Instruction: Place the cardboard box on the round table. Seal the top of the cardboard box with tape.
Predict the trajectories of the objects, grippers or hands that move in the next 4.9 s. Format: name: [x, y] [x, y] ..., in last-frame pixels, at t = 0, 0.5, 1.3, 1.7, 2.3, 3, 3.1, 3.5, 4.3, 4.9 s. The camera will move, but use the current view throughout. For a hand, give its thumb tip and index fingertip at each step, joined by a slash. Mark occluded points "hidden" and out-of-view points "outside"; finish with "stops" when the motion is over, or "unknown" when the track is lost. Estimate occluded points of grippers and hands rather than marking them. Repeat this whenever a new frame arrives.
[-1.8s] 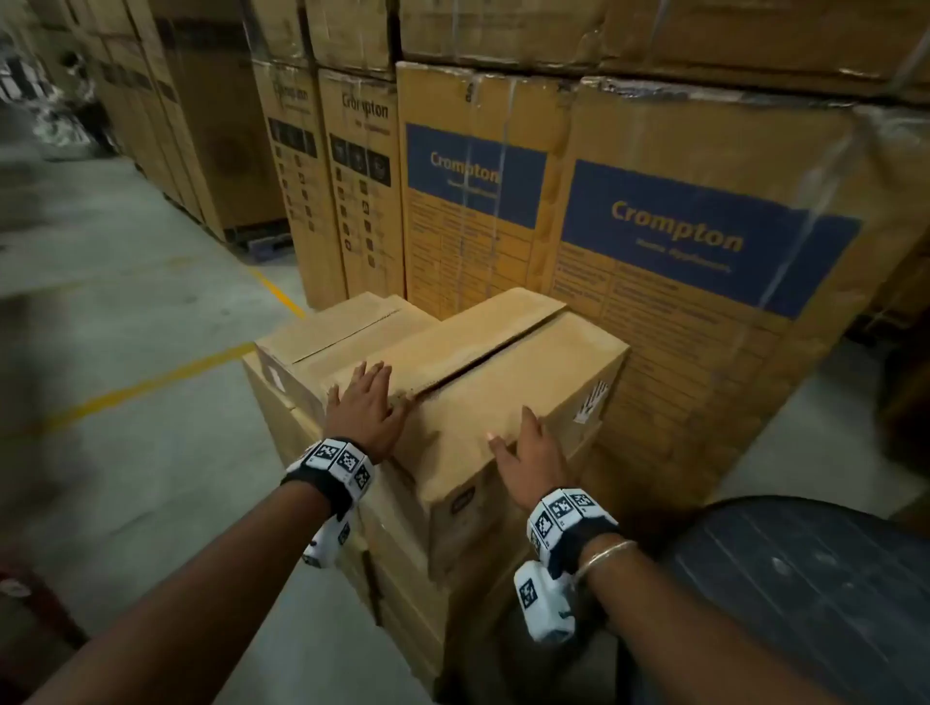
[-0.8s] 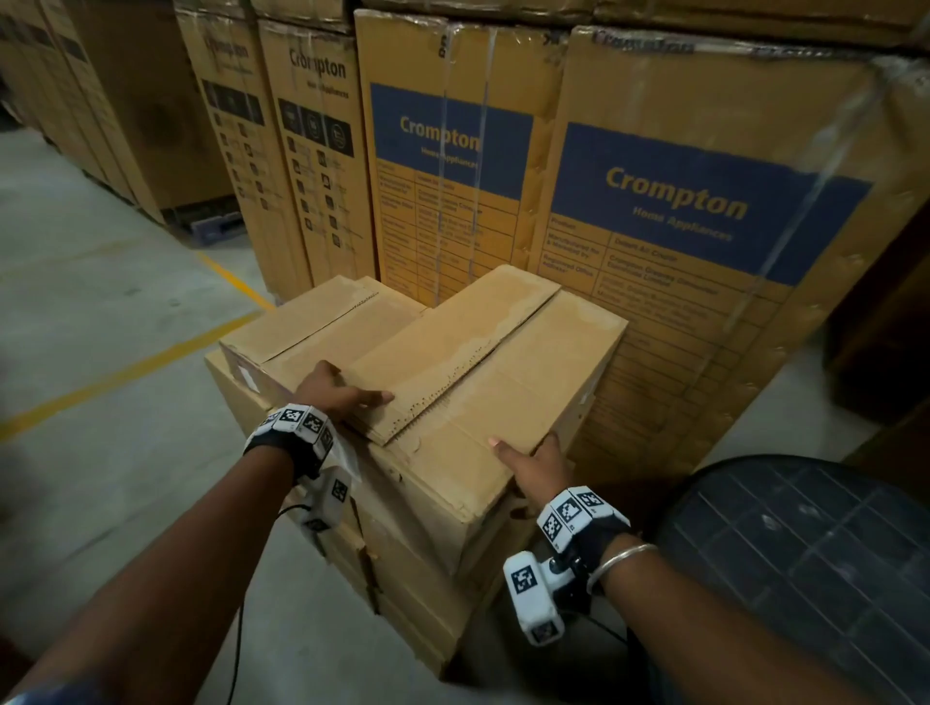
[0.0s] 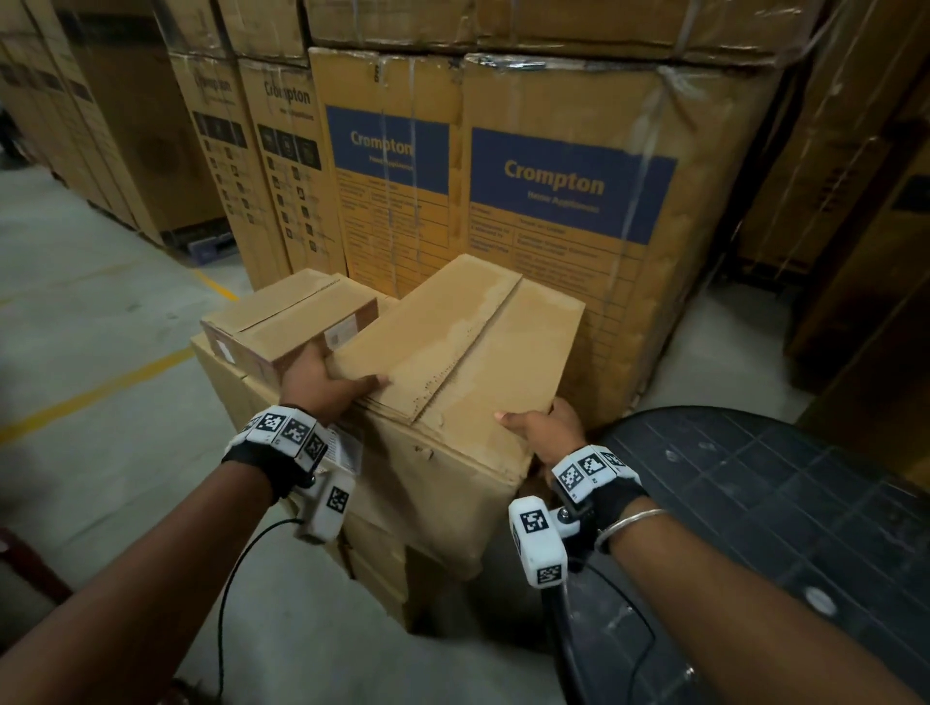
plain brown cardboard box: [455, 390] [632, 485] [803, 596] [812, 614] [811, 620] [792, 606] [789, 607] [769, 585] [749, 571] [762, 573]
left hand: [383, 376]/[334, 354] [607, 506]/[543, 474] [811, 643]/[762, 594] [834, 600]/[806, 530] [831, 623]/[797, 547] [897, 613]/[893, 582] [890, 610]/[889, 582] [924, 632]/[885, 586] outside/[876, 575] outside/[892, 577]
right hand: [487, 413]/[515, 408] [746, 562]/[769, 544] outside [905, 665]/outside [885, 643]/[898, 602] outside outside outside outside outside

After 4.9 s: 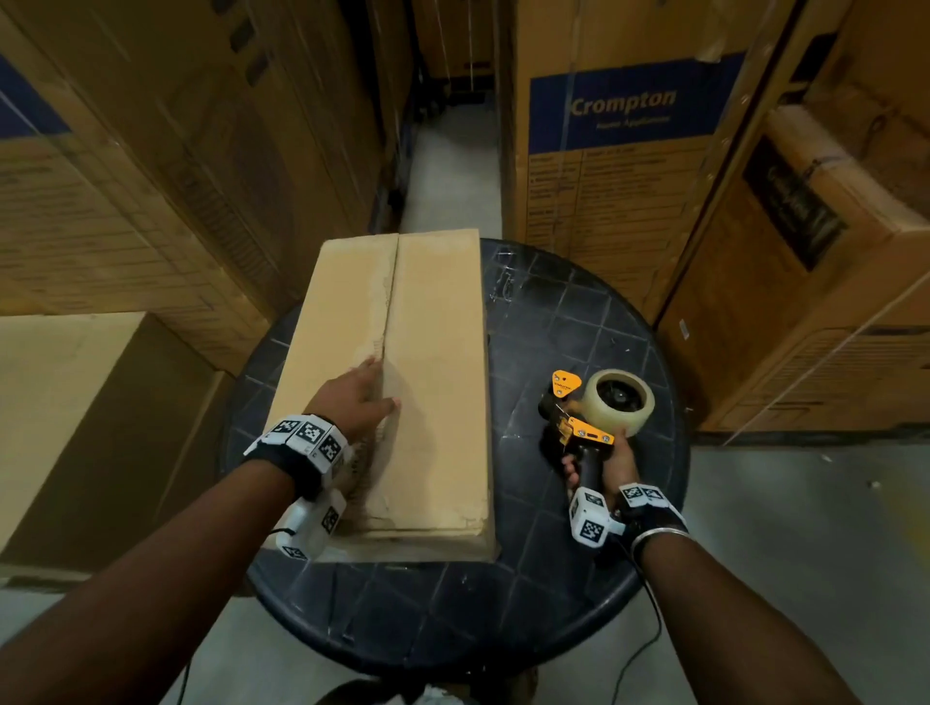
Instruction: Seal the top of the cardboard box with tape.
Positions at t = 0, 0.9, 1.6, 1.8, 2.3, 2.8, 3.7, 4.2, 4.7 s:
plain brown cardboard box: [389, 390] [435, 396] [455, 416] [449, 417] [441, 398] [441, 398] [441, 398] [426, 388] [435, 388]
orange tape dispenser with clear tape roll: [593, 419] [439, 297] [375, 320] [377, 305] [388, 258] [406, 241] [410, 244] [402, 246] [396, 254]
left hand: [395, 398]/[378, 358] [321, 382]/[302, 327] [317, 398]/[306, 342] [304, 344]/[306, 317] [319, 237]/[329, 259] [339, 229]/[357, 245] [389, 230]/[394, 234] [409, 229]/[406, 230] [401, 245]/[404, 239]
right hand: [625, 423]/[566, 451] [441, 280]/[425, 352] [375, 298]/[361, 378] [377, 290]/[353, 369] [395, 243]/[356, 318] [409, 226]/[372, 298] [410, 227]/[385, 293] [388, 238]/[378, 301] [386, 250]/[373, 309]

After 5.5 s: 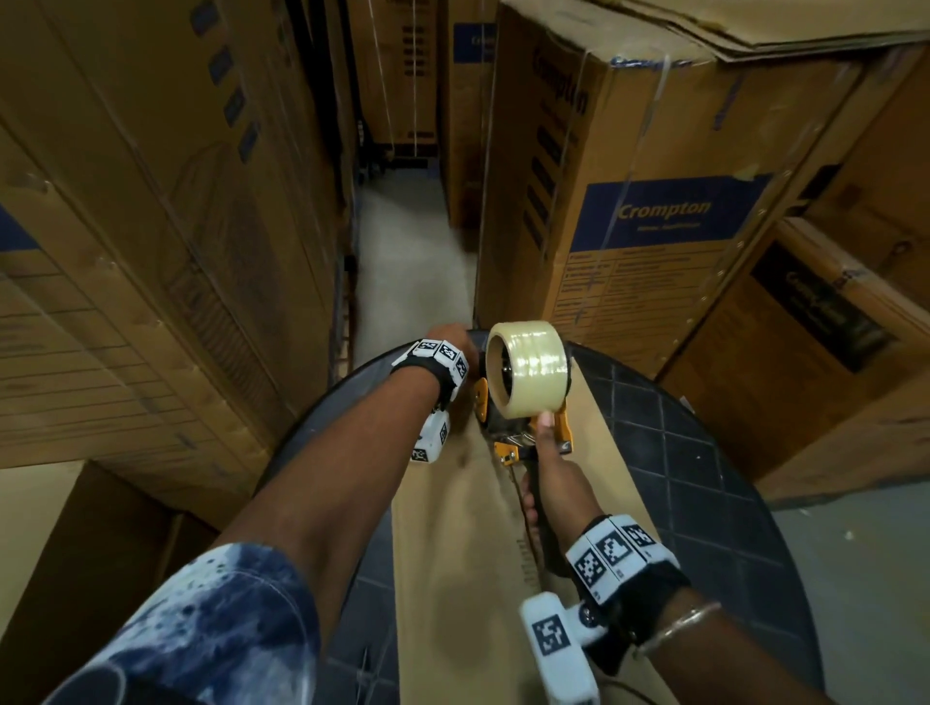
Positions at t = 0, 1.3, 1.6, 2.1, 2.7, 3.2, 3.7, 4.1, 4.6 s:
plain brown cardboard box: [506, 538] [520, 576] [525, 584] [526, 584] [525, 580] [531, 570] [530, 544] stops
orange tape dispenser with clear tape roll: [526, 414] [541, 483] [558, 540] [559, 526] [585, 598] [581, 591] [584, 550] [599, 599] [599, 596]
left hand: [473, 359]/[463, 360] [486, 429]/[492, 398] [479, 429]/[488, 404] [503, 468]/[516, 423] [508, 461]/[511, 421] [513, 521]/[532, 465] [501, 486]/[527, 437] [525, 469]/[526, 426] [526, 512]/[537, 461]
right hand: [545, 410]/[522, 487] [559, 476]/[539, 570] [582, 545]/[554, 625] [579, 519]/[556, 615] [613, 614]/[583, 699] [604, 590]/[583, 690] [608, 554]/[579, 624] [627, 617]/[590, 700] [618, 597]/outside

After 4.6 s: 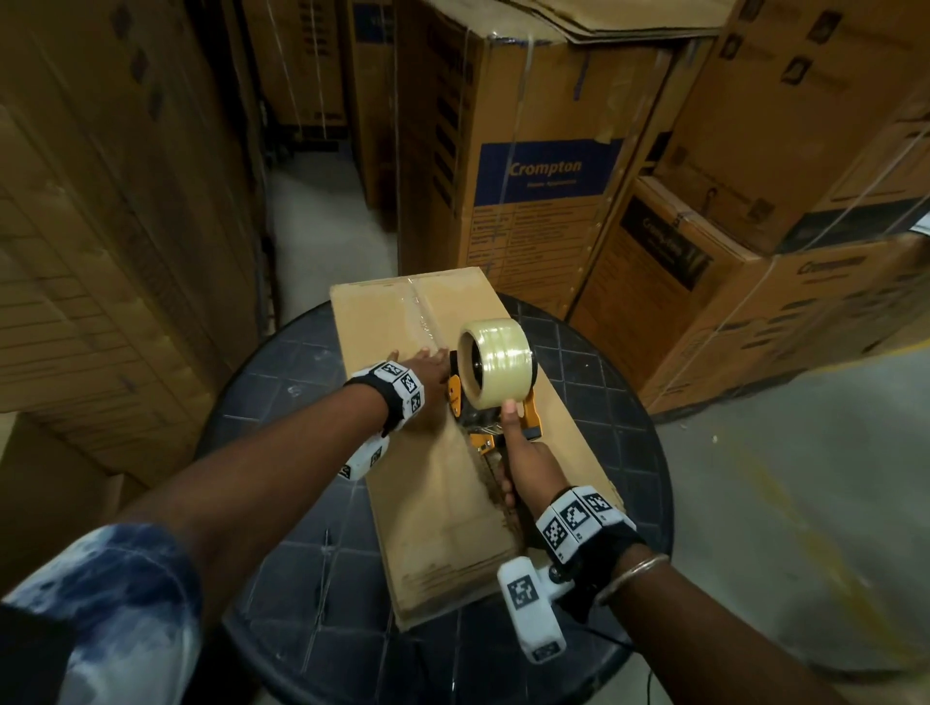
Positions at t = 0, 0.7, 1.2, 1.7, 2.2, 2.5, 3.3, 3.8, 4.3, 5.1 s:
plain brown cardboard box: [458, 433] [457, 431] [460, 436] [457, 425] [458, 409] [460, 407] [464, 411] [467, 410] [470, 391] [475, 388]
orange tape dispenser with clear tape roll: [494, 403] [514, 427] [520, 457] [514, 436] [519, 418] [545, 450] [556, 465] [568, 489] [574, 451] [599, 503]
left hand: [447, 388]/[453, 354] [451, 388]/[450, 364] [455, 402]/[455, 369] [465, 427]/[474, 394] [469, 403]/[472, 378] [478, 401]/[472, 370] [481, 424]/[483, 393] [493, 456]/[497, 416] [495, 426]/[495, 396] [520, 441]/[515, 403]
right hand: [506, 398]/[500, 474] [525, 421]/[509, 486] [540, 457]/[504, 518] [533, 432]/[513, 497] [532, 405]/[522, 483] [562, 448]/[548, 518] [577, 465]/[559, 537] [591, 493]/[571, 563] [600, 445]/[574, 516] [623, 509]/[596, 562]

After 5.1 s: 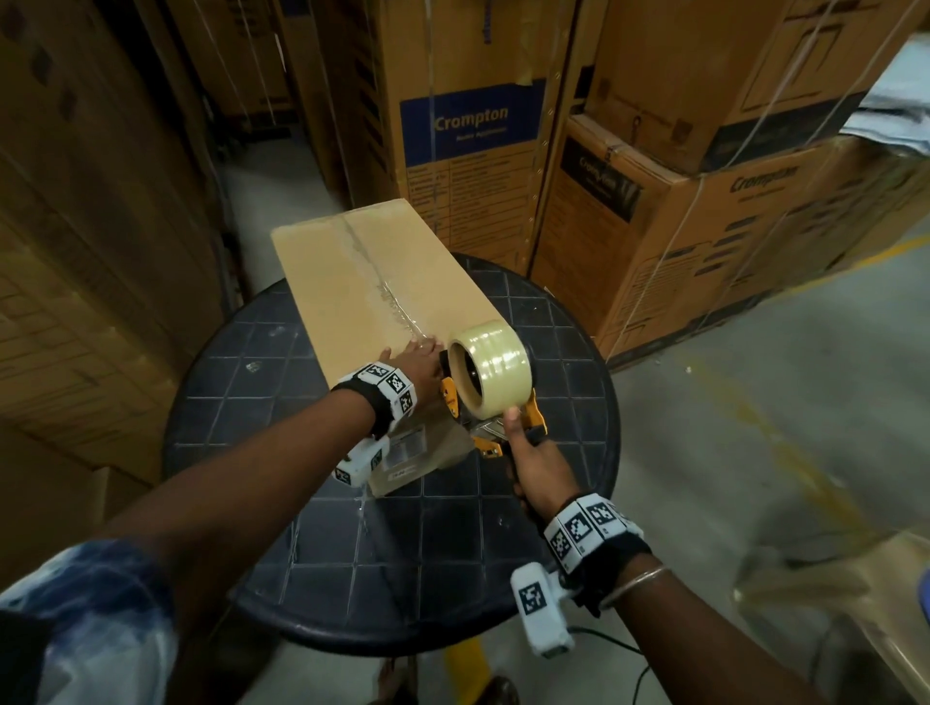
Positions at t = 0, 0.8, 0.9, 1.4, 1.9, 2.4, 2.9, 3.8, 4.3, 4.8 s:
orange tape dispenser with clear tape roll: [493, 406] [497, 388] [494, 397] [509, 429] [518, 442] [516, 446] [509, 441] [561, 430] [577, 422] [576, 403]
left hand: [445, 374]/[443, 342] [444, 360]/[446, 337] [445, 365]/[444, 339] [452, 365]/[441, 336] [455, 365]/[443, 335] [477, 395]/[485, 373] [474, 389]/[472, 364] [475, 388]/[473, 389] [469, 383]/[445, 319] [462, 396]/[434, 328]
right hand: [502, 403]/[503, 461] [510, 384]/[503, 444] [510, 393]/[503, 453] [529, 433]/[519, 476] [540, 447]/[529, 495] [537, 452]/[522, 498] [531, 442]/[514, 479] [585, 433]/[555, 465] [603, 424]/[562, 473] [606, 405]/[565, 465]

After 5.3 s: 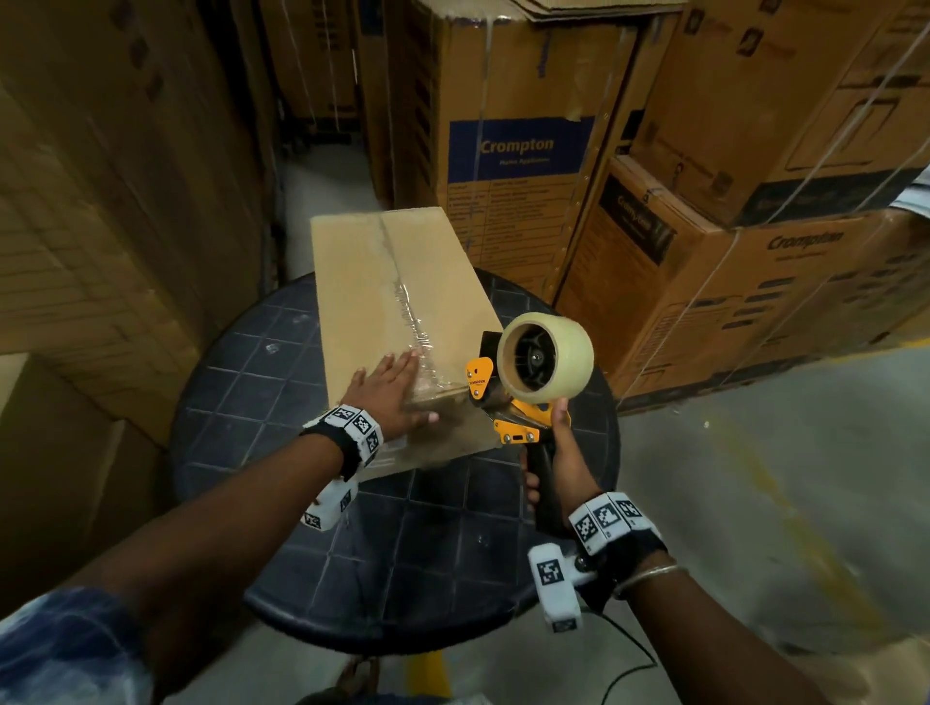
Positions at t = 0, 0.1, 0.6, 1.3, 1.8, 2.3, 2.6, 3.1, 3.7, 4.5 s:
orange tape dispenser with clear tape roll: [530, 397] [518, 391] [486, 352] [396, 317] [360, 312] [346, 293] [344, 292] [337, 303] [329, 332] [325, 341]
left hand: [436, 410]/[414, 351] [413, 392]/[379, 350] [385, 397]/[341, 392] [332, 387]/[324, 356] [325, 366]/[302, 339] [285, 331]/[304, 337] [285, 339]/[294, 341] [278, 333]/[298, 349] [290, 360]/[286, 362] [267, 351]/[267, 357]
right hand: [563, 400]/[524, 465] [550, 389]/[515, 456] [515, 343]/[483, 395] [424, 297]/[429, 373] [384, 289]/[399, 364] [373, 267]/[379, 349] [371, 269]/[375, 353] [362, 279]/[370, 361] [348, 300]/[373, 380] [331, 317]/[376, 384]

